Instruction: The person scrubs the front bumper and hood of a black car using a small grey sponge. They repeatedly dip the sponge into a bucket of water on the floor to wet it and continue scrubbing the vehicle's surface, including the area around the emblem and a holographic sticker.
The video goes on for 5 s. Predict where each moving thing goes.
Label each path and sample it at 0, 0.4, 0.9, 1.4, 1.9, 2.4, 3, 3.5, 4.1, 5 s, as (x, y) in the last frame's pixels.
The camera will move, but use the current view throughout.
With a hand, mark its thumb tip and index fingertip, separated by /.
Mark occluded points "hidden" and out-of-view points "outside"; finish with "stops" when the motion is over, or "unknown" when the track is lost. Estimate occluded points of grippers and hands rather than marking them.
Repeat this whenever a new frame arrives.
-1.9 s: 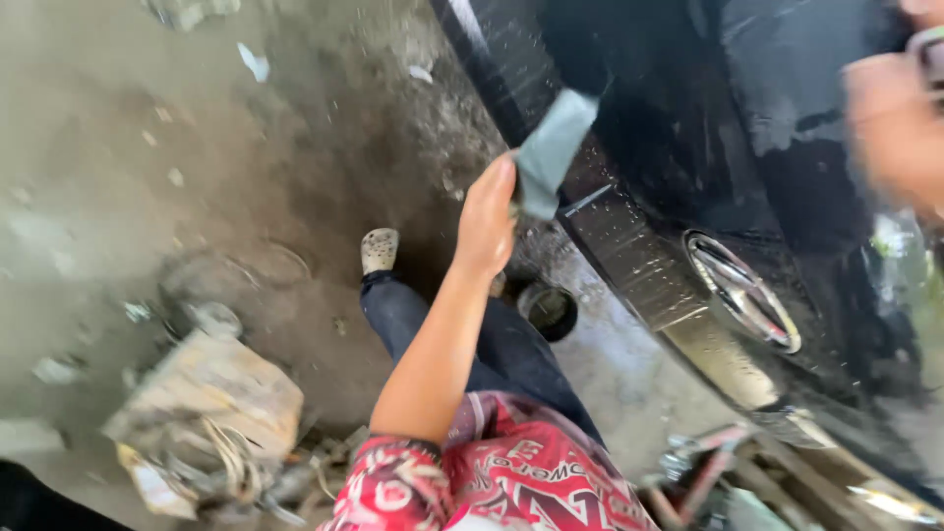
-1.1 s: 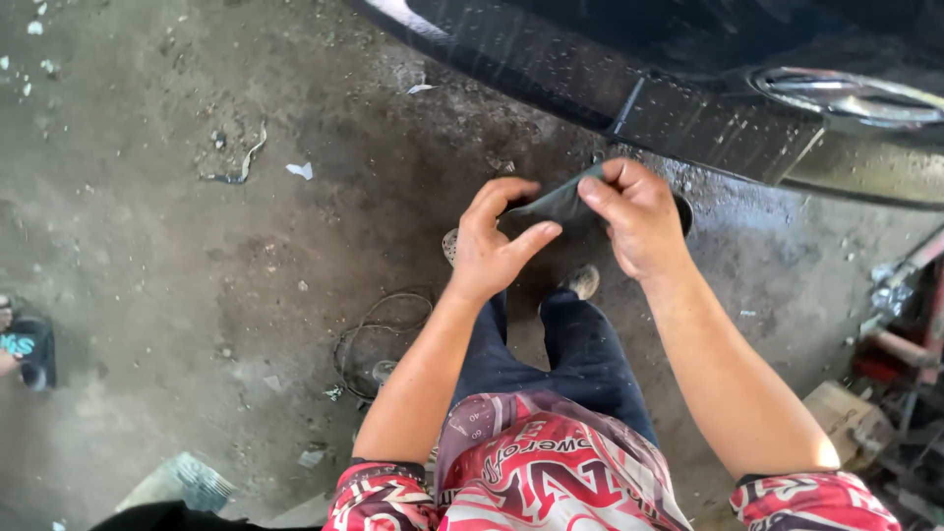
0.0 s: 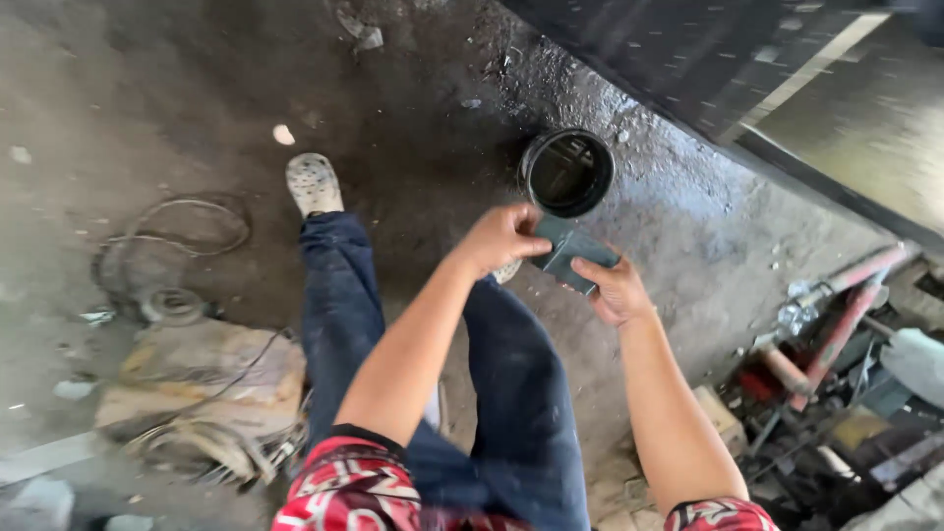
grey sanding sponge sheet: (574, 254) (560, 174) (553, 180) (485, 109) hidden (739, 118) outside hidden hidden outside
left hand: (547, 242)/(545, 230) (505, 193)/(500, 191) (513, 194)/(515, 192) (475, 47)/(514, 45) unknown
right hand: (574, 262)/(574, 238) (565, 179)/(569, 176) (573, 183)/(567, 175) (526, 126)/(481, 105) unknown

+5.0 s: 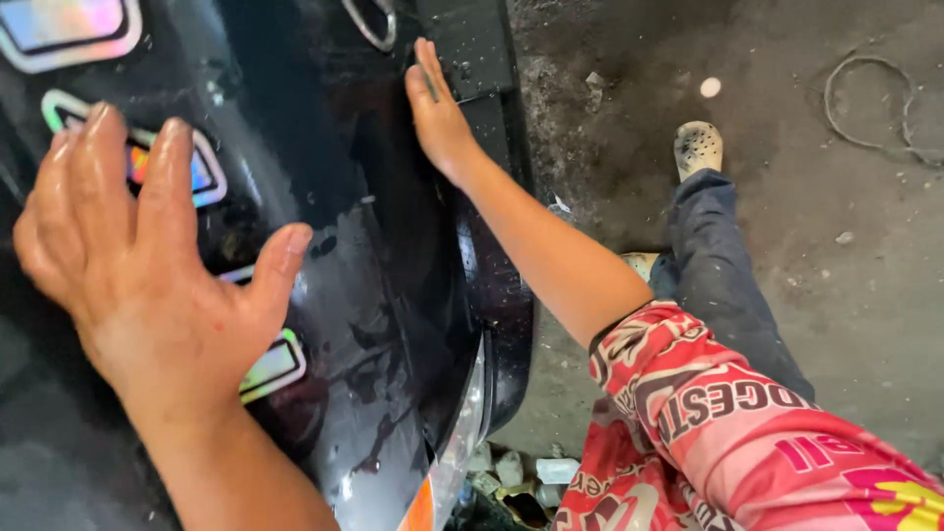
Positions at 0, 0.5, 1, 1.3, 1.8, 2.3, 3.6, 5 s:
grey sanding sponge sheet: (428, 84) (420, 102) (435, 93) (434, 125) (438, 122) (438, 170) (468, 159) hidden
left hand: (292, 238)/(174, 153) (298, 215)/(193, 132) (298, 210)/(204, 130) (294, 193)/(185, 117) (282, 227)/(155, 134) (280, 252)/(139, 178) (295, 260)/(178, 175) (281, 260)/(155, 183)
right hand: (412, 85)/(422, 45) (410, 76)/(410, 20) (421, 70)/(412, 19) (421, 110)/(422, 62) (423, 117)/(421, 78) (412, 145)/(418, 109) (458, 119)/(448, 133) (415, 76)/(412, 43)

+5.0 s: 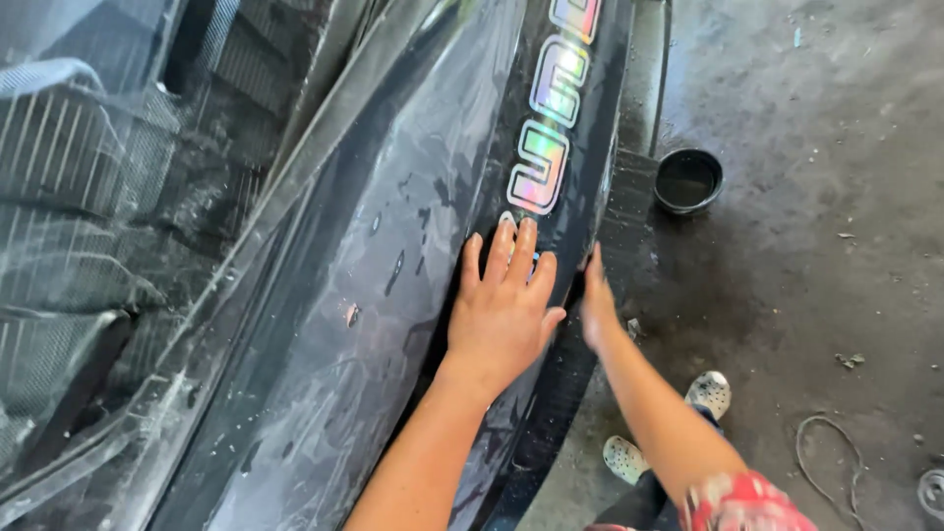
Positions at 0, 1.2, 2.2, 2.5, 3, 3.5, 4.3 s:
grey sanding sponge sheet: hidden hidden (570, 298) (571, 311) (574, 333) hidden hidden
left hand: (555, 316)/(545, 254) (557, 314)/(546, 253) (558, 312)/(549, 253) (560, 312)/(553, 251) (561, 314)/(551, 254) (560, 314)/(551, 253) (574, 303)/(570, 247)
right hand: (593, 261)/(590, 243) (592, 265)/(568, 255) (578, 309)/(582, 285) (583, 297)/(582, 275) (574, 317)/(582, 293) (581, 308)/(584, 282) (614, 242)/(606, 223)

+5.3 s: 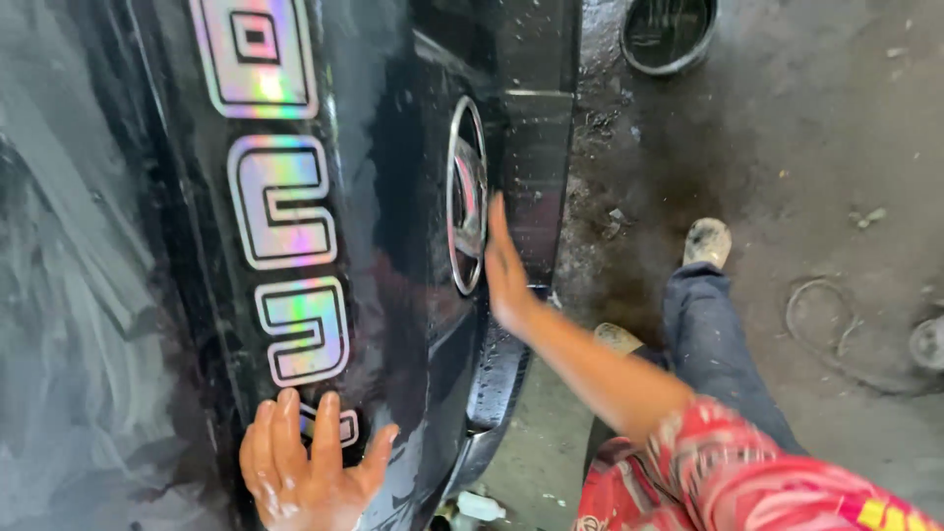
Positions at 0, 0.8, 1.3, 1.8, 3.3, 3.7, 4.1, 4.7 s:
grey sanding sponge sheet: hidden hidden (497, 325) (503, 276) hidden hidden hidden hidden
left hand: (389, 417)/(327, 393) (397, 412)/(335, 393) (407, 424)/(341, 402) (404, 433)/(338, 412) (415, 421)/(349, 400) (409, 421)/(344, 401) (406, 421)/(339, 399) (401, 436)/(339, 427)
right hand: (491, 237)/(497, 197) (498, 225)/(503, 183) (491, 298)/(499, 253) (493, 280)/(501, 247) (510, 171)/(510, 129) (504, 196)/(508, 154) (496, 279)/(503, 242) (493, 304)/(500, 271)

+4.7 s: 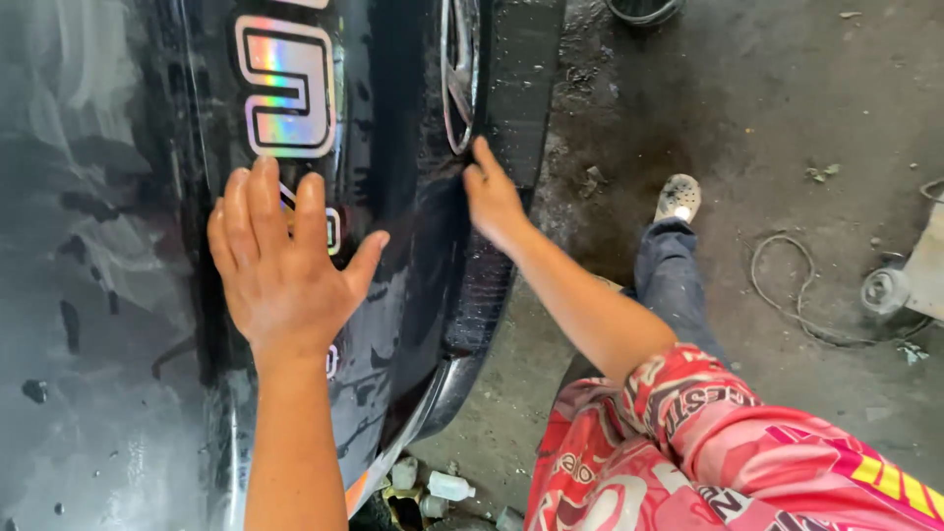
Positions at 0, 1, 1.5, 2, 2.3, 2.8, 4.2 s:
grey sanding sponge sheet: hidden (490, 133) hidden hidden hidden hidden outside
left hand: (376, 229)/(307, 188) (379, 230)/(315, 186) (391, 219)/(320, 174) (382, 203)/(306, 162) (368, 198)/(301, 159) (356, 216)/(303, 178) outside
right hand: (473, 171)/(481, 141) (457, 216)/(469, 181) (490, 111)/(493, 72) (492, 31)/outside outside (488, 45)/(457, 60) outside

